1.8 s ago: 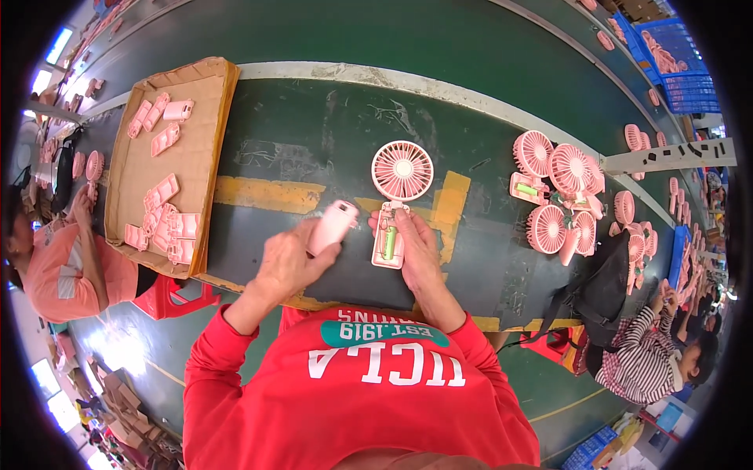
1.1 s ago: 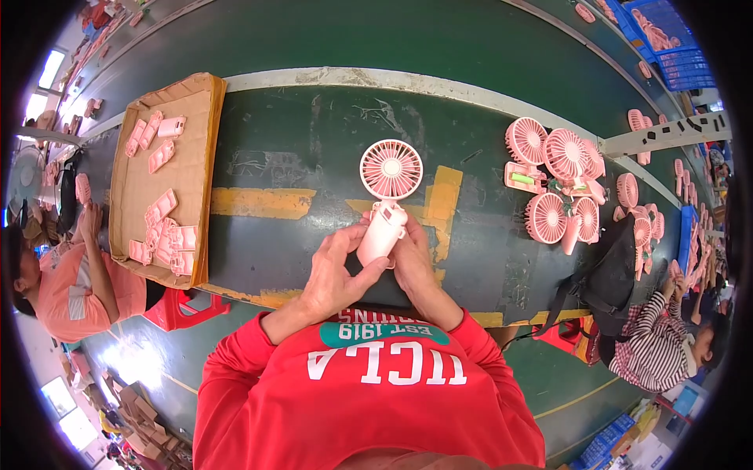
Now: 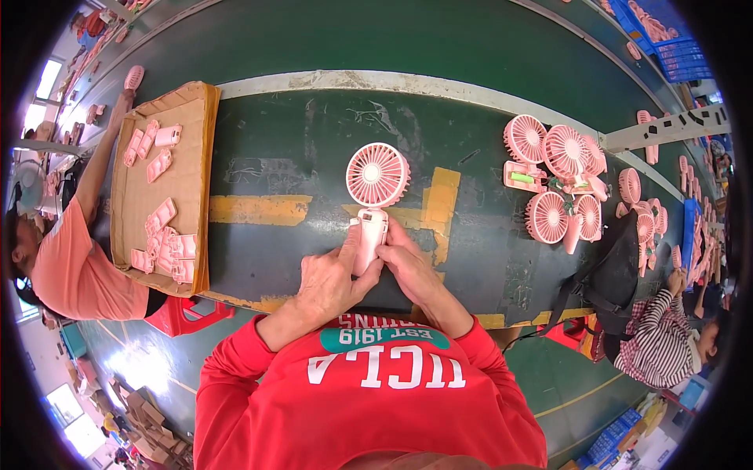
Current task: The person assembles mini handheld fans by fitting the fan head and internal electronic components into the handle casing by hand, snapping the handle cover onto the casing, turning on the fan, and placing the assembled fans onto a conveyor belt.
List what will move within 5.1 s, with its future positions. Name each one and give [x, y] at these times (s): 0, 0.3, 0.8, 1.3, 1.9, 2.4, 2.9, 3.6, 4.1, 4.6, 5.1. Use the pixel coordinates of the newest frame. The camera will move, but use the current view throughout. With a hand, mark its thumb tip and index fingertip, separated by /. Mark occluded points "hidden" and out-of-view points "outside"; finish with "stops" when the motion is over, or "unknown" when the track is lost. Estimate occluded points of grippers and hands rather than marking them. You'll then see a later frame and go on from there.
pink handheld fan: [375, 200] [365, 203] [362, 201] [366, 208] [337, 7] [377, 7] stops
pink handheld fan: [568, 157] [568, 157] [568, 157] [568, 157] [568, 157] [555, 144] [536, 137] [329, 201] [315, 182] [326, 189] [359, 211]
pink handle cover: [369, 239] [364, 241] [352, 239] [352, 247] [323, 28] [364, 25] stops
left hand: [375, 267]/[351, 225] [372, 271]/[353, 229] [381, 254]/[370, 249] [385, 256]/[378, 248] [326, 47]/[310, 37] [387, 109]/[382, 94] [450, 142]/[455, 152] [295, 166]/[324, 168] [293, 167]/[313, 155] [291, 164]/[325, 157] [332, 193]/[352, 178]
right hand: [381, 250]/[370, 210] [375, 251]/[367, 212] [391, 226]/[380, 205] [392, 231]/[385, 206] [507, 132]/[541, 121] [548, 159]/[571, 156] [548, 157]/[542, 155] [379, 257]/[384, 216] [381, 253]/[394, 238] [378, 246]/[374, 239] [370, 235]/[368, 237]

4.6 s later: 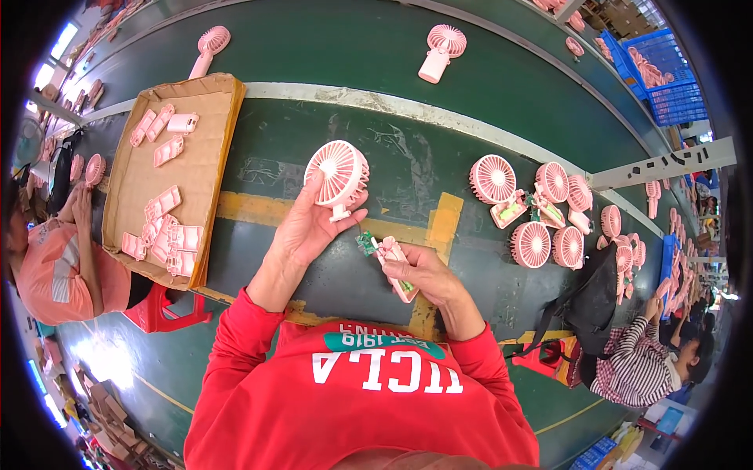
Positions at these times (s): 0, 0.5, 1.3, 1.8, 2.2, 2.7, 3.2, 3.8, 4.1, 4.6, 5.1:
pink handheld fan: [346, 200] [376, 223] stops
left hand: [318, 170]/[346, 170] [359, 203]/[373, 192] [361, 214]/[349, 190] [372, 244]/[372, 228] [362, 242]/[362, 237] [364, 241]/[362, 240] [367, 243]/[368, 240] [367, 259]/[383, 240] [367, 265]/[383, 242] [369, 261]/[386, 242] [355, 256]/[370, 244]
right hand: [387, 259]/[380, 253] [380, 248]/[374, 251] [378, 245]/[371, 242] [382, 239]/[372, 236] [403, 226]/[375, 235] [397, 232]/[376, 234] [393, 238]/[375, 238] [380, 254]/[372, 237] [380, 254]/[372, 237] [382, 251]/[374, 236] [390, 231]/[375, 238]

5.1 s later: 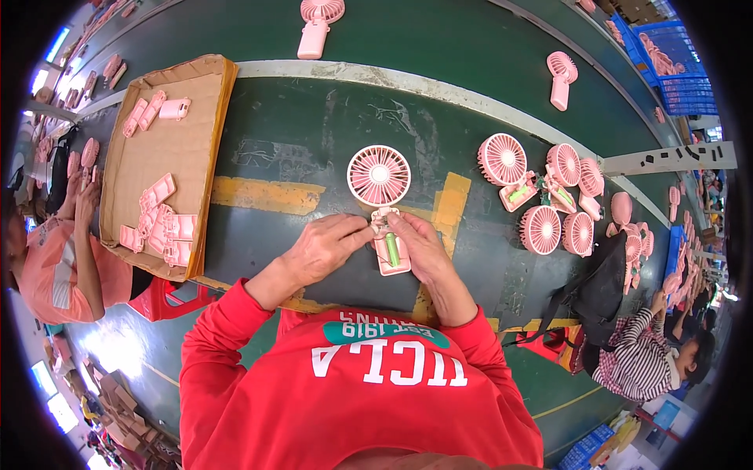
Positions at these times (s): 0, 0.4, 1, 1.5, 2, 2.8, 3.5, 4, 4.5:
pink handheld fan: [382, 201] [382, 193] [365, 219] [358, 213] [366, 203] [403, 198] [421, 196] [410, 196] [402, 205]
pink handle cover: hidden hidden hidden [176, 183] [199, 143] [331, 209] [413, 233] [405, 232] [384, 241]
left hand: [356, 239]/[372, 226] [376, 240]/[380, 231] [237, 230]/[230, 197] [181, 192]/[178, 174] [187, 154]/[187, 146] [320, 230]/[303, 203] [376, 258]/[350, 217] [372, 266]/[351, 225] [382, 256]/[367, 243]
right hand: [393, 213]/[377, 219] [394, 215]/[380, 215] [405, 214]/[392, 208] [404, 210]/[392, 206] [400, 213]/[384, 211] [395, 216]/[378, 210] [385, 241]/[370, 210] [381, 246]/[368, 209] [386, 228]/[376, 209]

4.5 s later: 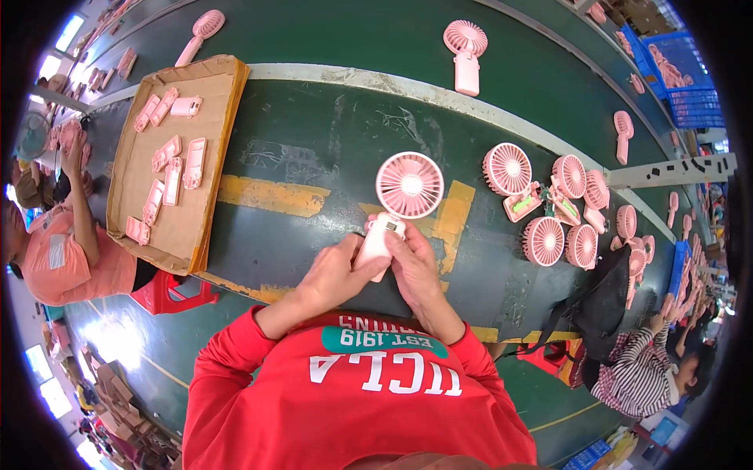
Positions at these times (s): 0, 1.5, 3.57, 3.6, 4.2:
pink handheld fan: [399, 208] [435, 6] stops
pink handheld fan: [512, 180] [460, 174] [372, 164] [372, 164] [366, 160]
pink handle cover: [380, 243] [430, 23] stops
left hand: [383, 262]/[370, 248] [422, 125]/[414, 96] [351, 119]/[358, 117] [353, 120]/[359, 117] [336, 114]/[344, 105]
right hand: [389, 234]/[380, 215] [439, 183]/[463, 154] [488, 225]/[503, 206] [478, 221]/[497, 202] [404, 228]/[405, 203]

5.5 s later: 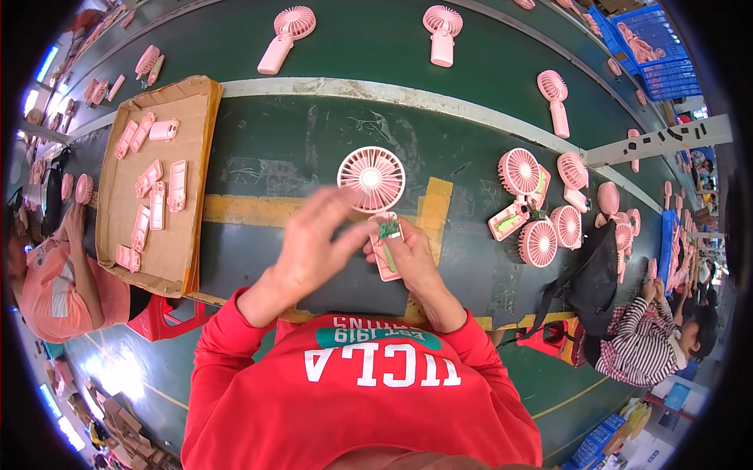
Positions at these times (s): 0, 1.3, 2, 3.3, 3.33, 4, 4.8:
pink handle cover: [178, 186] [178, 186] [178, 186] [178, 186] [178, 186] [178, 186] [166, 143]
left hand: [366, 220]/[359, 189] [356, 235]/[354, 233] [359, 236]/[360, 232] [352, 243]/[359, 231] [351, 244]/[359, 233] [366, 246]/[371, 238] [172, 137]/[169, 124]
right hand: [379, 232]/[367, 233] [388, 221]/[368, 223] [386, 225]/[369, 227] [382, 223]/[367, 225] [382, 222]/[368, 225] [392, 222]/[380, 221] [384, 220]/[370, 219]

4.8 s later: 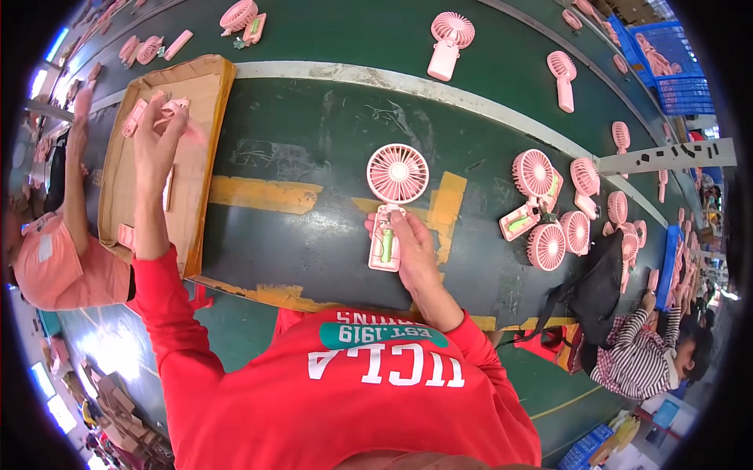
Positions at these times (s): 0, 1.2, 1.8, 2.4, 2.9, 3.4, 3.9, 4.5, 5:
pink handheld fan: [393, 199] [383, 199] [384, 203] [391, 204] [423, 211] [434, 215] [406, 203] [397, 198] [396, 199]
pink handle cover: [179, 120] [378, 237] [380, 240] [386, 241] [395, 249] [403, 253] [390, 234] stops
left hand: [186, 114]/[183, 101] [380, 263]/[358, 216] [375, 272]/[360, 225] [389, 273]/[366, 231] [397, 273]/[385, 257] [405, 277]/[386, 255] [389, 258]/[382, 215] [386, 253]/[372, 216] [386, 258]/[371, 220]
right hand: [398, 213]/[384, 210] [390, 240]/[375, 209] [376, 232]/[374, 210] [389, 228]/[380, 212] [405, 244]/[397, 213] [412, 243]/[406, 220] [398, 226]/[391, 210] [396, 233]/[386, 209] [391, 237]/[383, 213]

